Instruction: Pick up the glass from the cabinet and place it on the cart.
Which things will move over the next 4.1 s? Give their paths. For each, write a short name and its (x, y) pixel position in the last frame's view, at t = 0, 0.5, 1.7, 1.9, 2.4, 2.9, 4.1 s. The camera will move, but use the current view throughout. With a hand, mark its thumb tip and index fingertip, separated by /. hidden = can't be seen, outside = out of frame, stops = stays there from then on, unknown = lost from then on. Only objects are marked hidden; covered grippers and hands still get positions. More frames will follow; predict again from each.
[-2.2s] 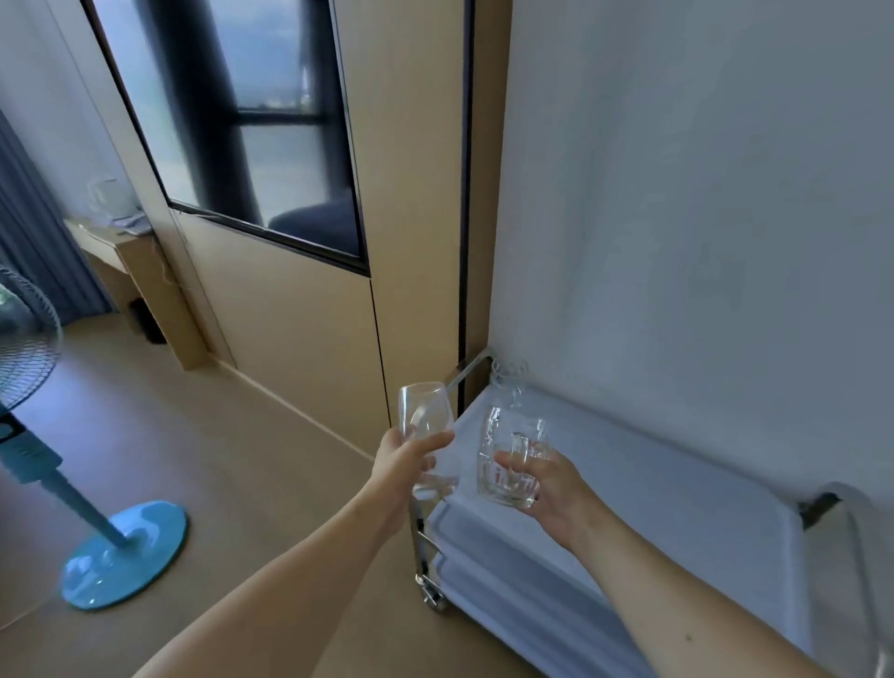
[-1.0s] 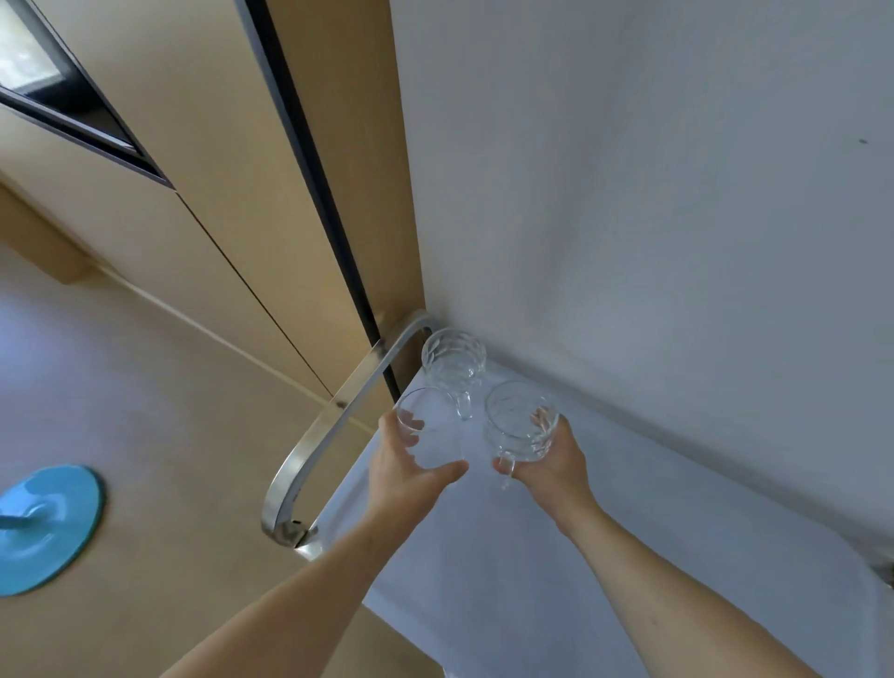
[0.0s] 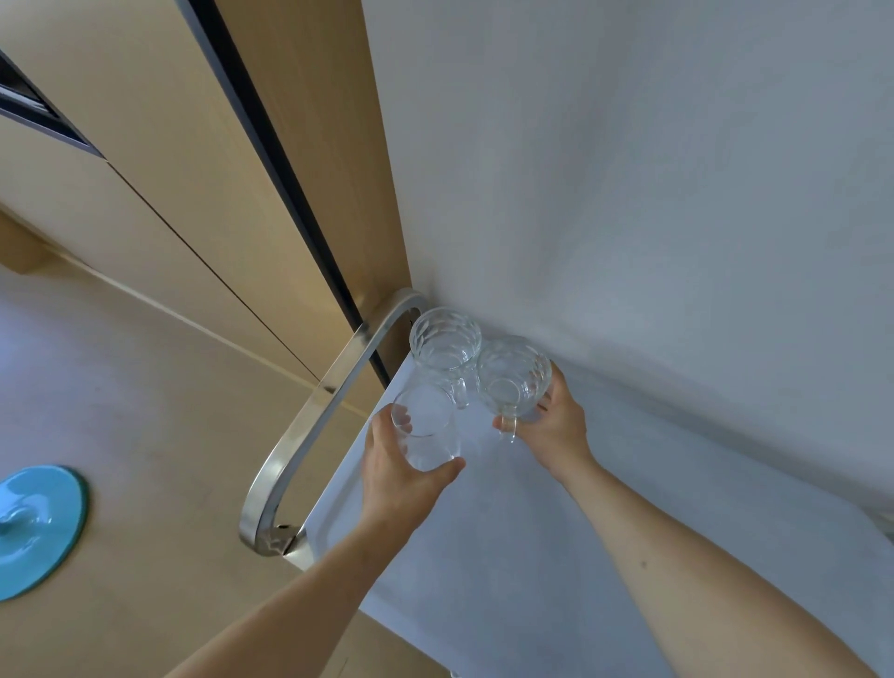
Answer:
tall clear glass: (425, 426) (398, 514) outside outside outside (430, 635) (457, 533)
left hand: (463, 463)/(411, 412) (443, 557)/(390, 487) outside outside outside (452, 652)/(426, 599) (423, 523)/(422, 489)
right hand: (492, 427)/(525, 363) (514, 504)/(553, 451) outside outside outside (466, 626)/(490, 586) (439, 543)/(480, 513)

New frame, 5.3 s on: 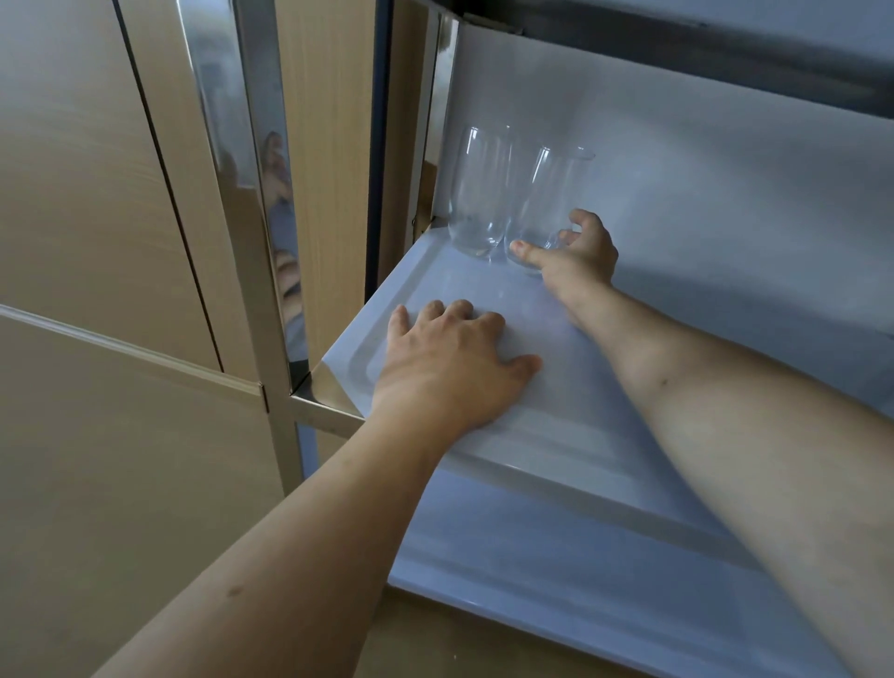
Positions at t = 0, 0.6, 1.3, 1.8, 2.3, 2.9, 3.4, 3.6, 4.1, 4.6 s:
left hand: (536, 347)/(500, 330) (535, 350)/(500, 329) (525, 394)/(486, 344) unknown
right hand: (509, 240)/(569, 212) (530, 278)/(566, 253) (586, 414)/(603, 376) outside unknown

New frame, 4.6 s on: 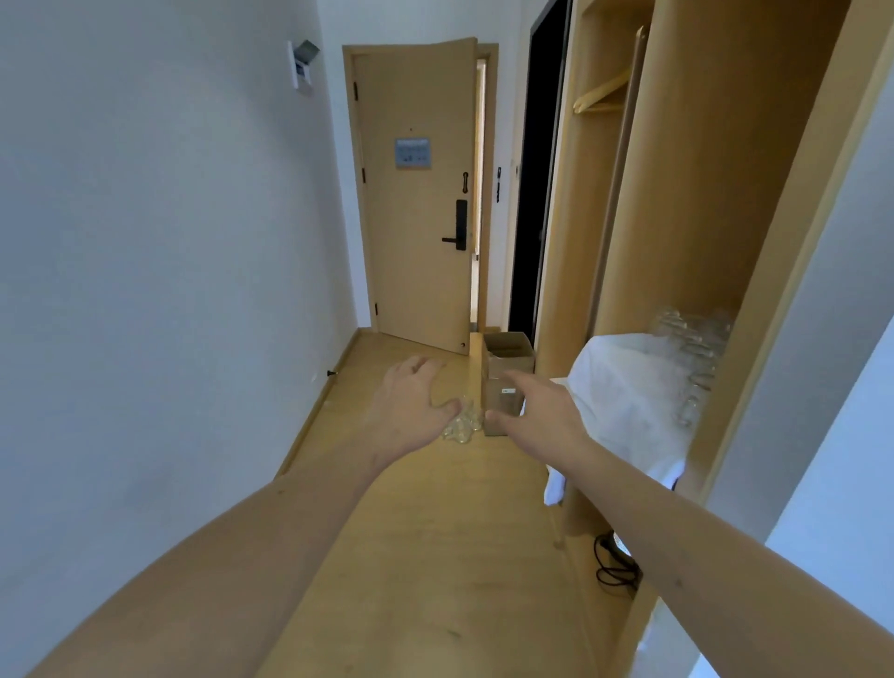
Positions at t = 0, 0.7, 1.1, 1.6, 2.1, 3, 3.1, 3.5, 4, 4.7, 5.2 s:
tall clear glass: hidden hidden hidden hidden hidden hidden hidden hidden (727, 314) (734, 286) (734, 250)
tall clear glass: hidden hidden hidden hidden hidden hidden hidden hidden (742, 324) (770, 296) (782, 247)
left hand: (460, 397)/(440, 358) (476, 318)/(473, 295) (508, 315)/(507, 296) (574, 292)/(574, 273) (633, 295)/(643, 281) (677, 290)/(697, 281) (685, 295)/(702, 286) (720, 300)/(738, 291) (733, 319)/(753, 311) (732, 296)/(748, 281) (725, 263)/(730, 241)
right hand: (485, 408)/(504, 371) (490, 333)/(512, 318) (522, 324)/(546, 308) (583, 300)/(604, 287) (636, 304)/(653, 298) (683, 301)/(716, 298) (691, 303)/(723, 300) (726, 300)/(759, 298) (721, 322)/(751, 325) (753, 292)/(781, 291) (750, 264)/(798, 250)

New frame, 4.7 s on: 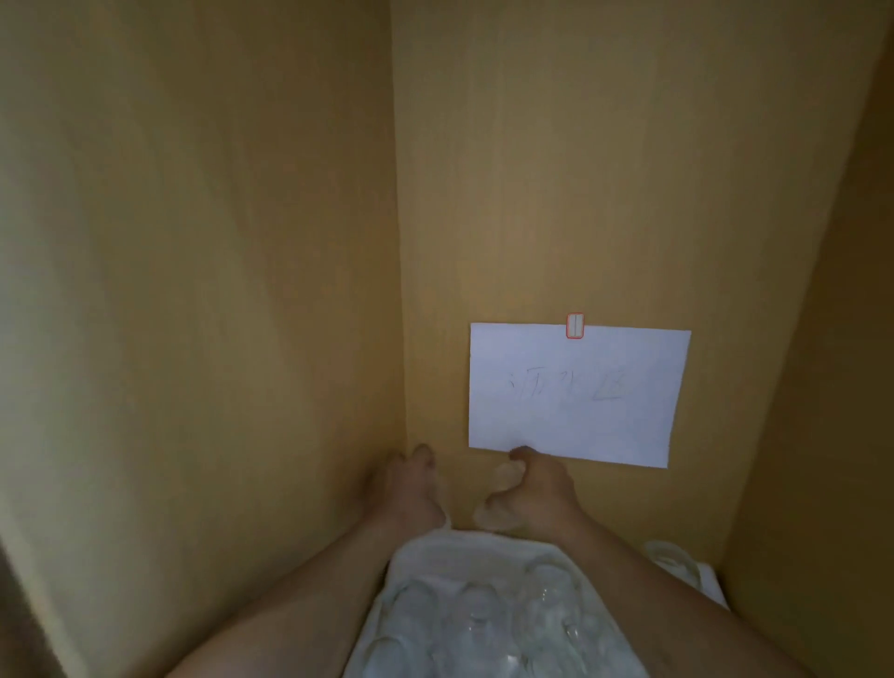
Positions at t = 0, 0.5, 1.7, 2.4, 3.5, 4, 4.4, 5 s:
tall clear glass: (423, 492) (447, 461) hidden hidden hidden hidden hidden hidden
tall clear glass: (506, 495) (584, 453) hidden hidden hidden hidden hidden hidden
left hand: (440, 516)/(435, 471) (462, 505)/(410, 436) unknown
right hand: (485, 504)/(500, 472) (542, 504)/(625, 455) unknown

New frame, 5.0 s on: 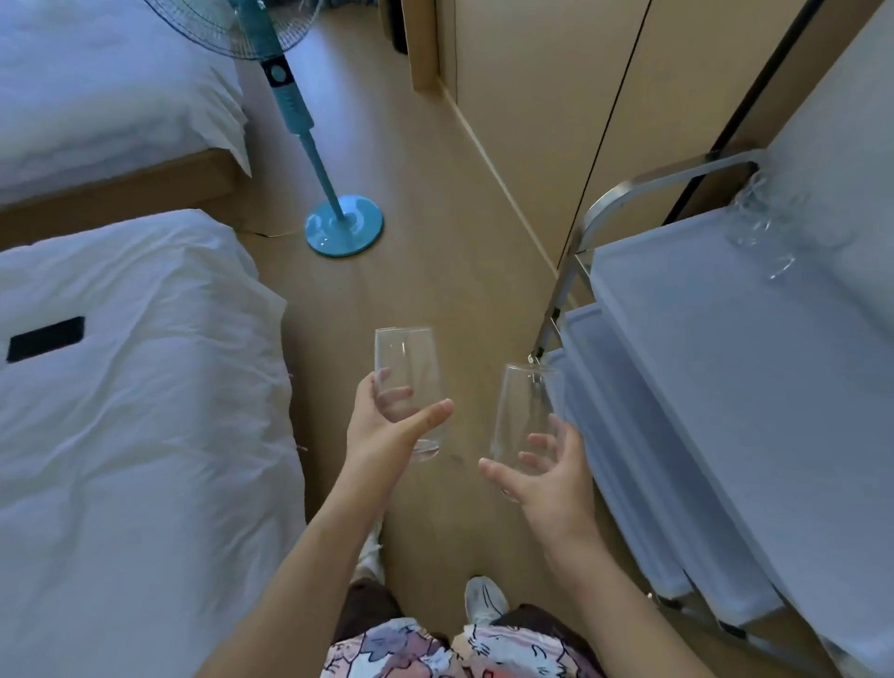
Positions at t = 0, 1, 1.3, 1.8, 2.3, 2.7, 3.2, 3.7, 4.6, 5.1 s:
tall clear glass: (409, 391) (477, 316) (517, 331) (554, 348) (591, 348) (614, 346) (637, 340) (641, 339) (644, 341) (718, 381)
tall clear glass: (527, 428) (513, 355) (548, 370) (573, 378) (613, 382) (645, 380) (691, 361) (721, 345) (654, 348) (654, 348)
left hand: (452, 403)/(397, 363) (485, 335)/(485, 306) (523, 350)/(525, 321) (556, 366)/(566, 336) (591, 370)/(604, 336) (614, 368)/(625, 331) (630, 369)/(644, 327) (633, 367)/(646, 327) (632, 376)/(652, 323) (637, 382)/(660, 352)
right hand: (480, 462)/(545, 409) (474, 362)/(528, 370) (514, 374)/(566, 379) (550, 377)/(603, 384) (593, 375)/(641, 386) (620, 373)/(672, 382) (662, 359)/(716, 366) (690, 343)/(746, 352) (625, 337)/(664, 334) (710, 369)/(756, 383)

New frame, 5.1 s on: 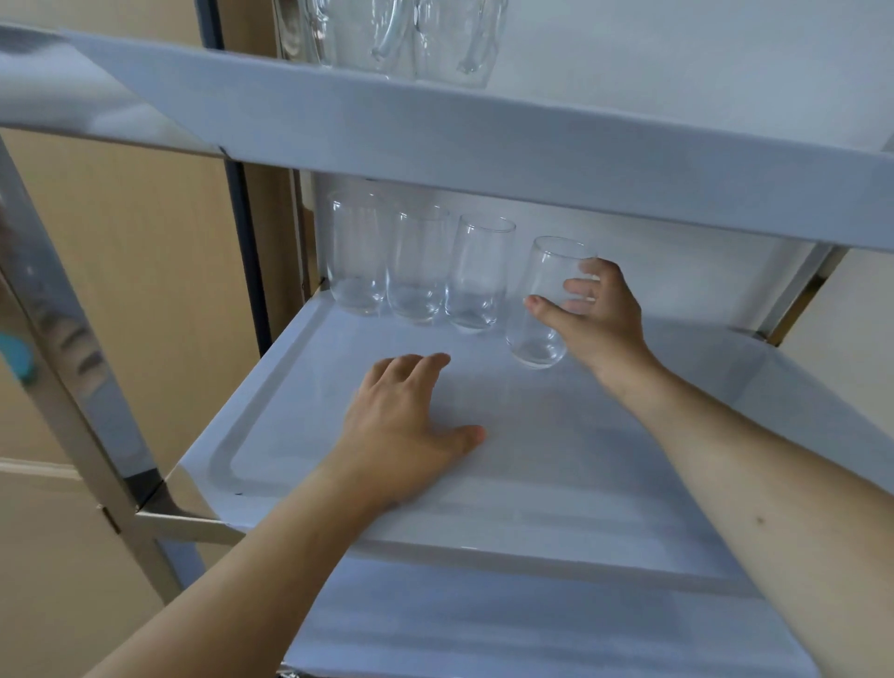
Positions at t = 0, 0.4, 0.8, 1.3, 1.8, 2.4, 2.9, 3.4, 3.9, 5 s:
tall clear glass: (549, 302) (549, 284) (540, 281) (536, 315) hidden hidden hidden hidden hidden hidden
left hand: (482, 420)/(446, 343) (485, 423)/(455, 385) (485, 424)/(455, 385) (463, 406)/(432, 378) (498, 557)/(425, 448) unknown
right hand: (526, 296)/(577, 262) (529, 273)/(579, 246) (518, 271)/(571, 246) (534, 357)/(578, 328) (639, 540)/(642, 454) unknown

